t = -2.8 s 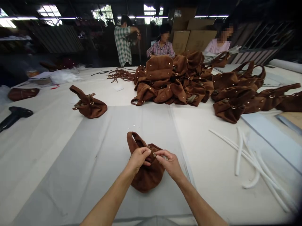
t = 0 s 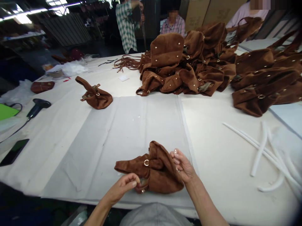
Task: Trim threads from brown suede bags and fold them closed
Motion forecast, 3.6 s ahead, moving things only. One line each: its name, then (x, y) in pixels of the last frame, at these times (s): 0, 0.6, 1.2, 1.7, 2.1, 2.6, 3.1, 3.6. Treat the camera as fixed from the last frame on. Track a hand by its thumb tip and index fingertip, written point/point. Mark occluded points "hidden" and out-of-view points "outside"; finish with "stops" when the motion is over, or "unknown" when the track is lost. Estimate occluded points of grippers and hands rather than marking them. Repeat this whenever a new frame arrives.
small brown suede bag: (156, 171) (144, 178) (142, 174) (142, 165) (132, 165) (132, 167) (131, 168) (131, 148)
left hand: (136, 177)/(138, 181) (142, 158)/(138, 164) (140, 153)/(137, 160) (130, 154)/(128, 157) (115, 163)/(115, 159) (116, 165)/(116, 162) (114, 166)/(114, 160) (116, 175)/(120, 174)
right hand: (176, 155)/(178, 155) (155, 168)/(154, 164) (141, 184)/(138, 182) (164, 173)/(165, 174) (159, 156)/(163, 159) (151, 150)/(151, 151) (165, 148)/(167, 153) (175, 155)/(174, 155)

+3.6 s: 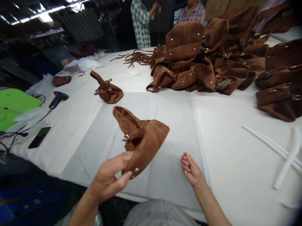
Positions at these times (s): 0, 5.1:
large brown suede bag: (184, 41) outside
right hand: (186, 154)/(184, 155) outside

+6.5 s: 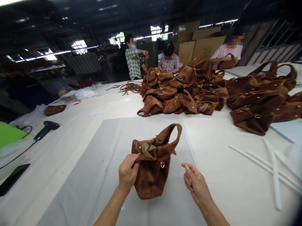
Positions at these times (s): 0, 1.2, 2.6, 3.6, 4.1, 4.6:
small brown suede bag: (152, 168) (161, 196) (160, 179) hidden hidden hidden
left hand: (138, 161)/(141, 157) (157, 162)/(157, 167) (150, 156)/(150, 158) unknown
right hand: (187, 166)/(183, 166) (168, 168)/(166, 167) (186, 164)/(184, 162) unknown

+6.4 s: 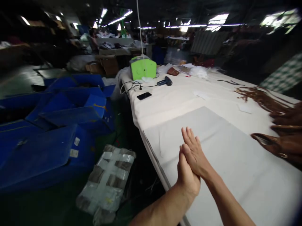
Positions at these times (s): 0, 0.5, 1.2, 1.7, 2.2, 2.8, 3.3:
left hand: (182, 148)/(191, 137) (137, 132)/(138, 132) (137, 113)/(135, 113) (188, 156)/(195, 152) (193, 153)/(195, 154) (178, 152)/(180, 152) (173, 141)/(172, 141)
right hand: (182, 144)/(182, 130) (174, 146)/(167, 139) (182, 152)/(182, 152) (254, 161)/(265, 162) (204, 136)/(205, 131) (226, 148)/(236, 150) (179, 166)/(176, 154)

